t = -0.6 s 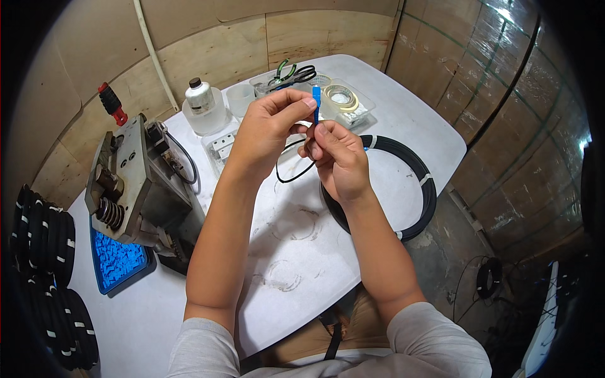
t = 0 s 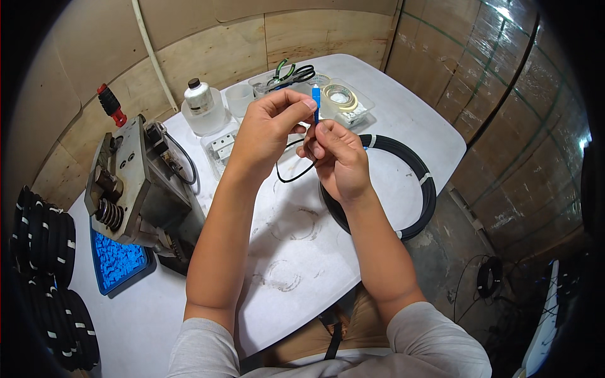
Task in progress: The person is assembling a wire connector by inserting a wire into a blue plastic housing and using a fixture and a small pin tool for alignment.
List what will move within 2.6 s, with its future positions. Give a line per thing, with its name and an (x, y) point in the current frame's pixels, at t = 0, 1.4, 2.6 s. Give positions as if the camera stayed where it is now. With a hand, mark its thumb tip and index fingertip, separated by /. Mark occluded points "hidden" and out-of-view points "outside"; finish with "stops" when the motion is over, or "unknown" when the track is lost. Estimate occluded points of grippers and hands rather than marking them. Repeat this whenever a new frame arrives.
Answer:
black wire with blue connector: (316, 115) (317, 116) (297, 122)
left hand: (308, 101)/(311, 106) (315, 103)/(319, 106) (241, 157)/(242, 151)
right hand: (323, 125)/(314, 135) (317, 129)/(313, 130) (299, 137)/(299, 141)

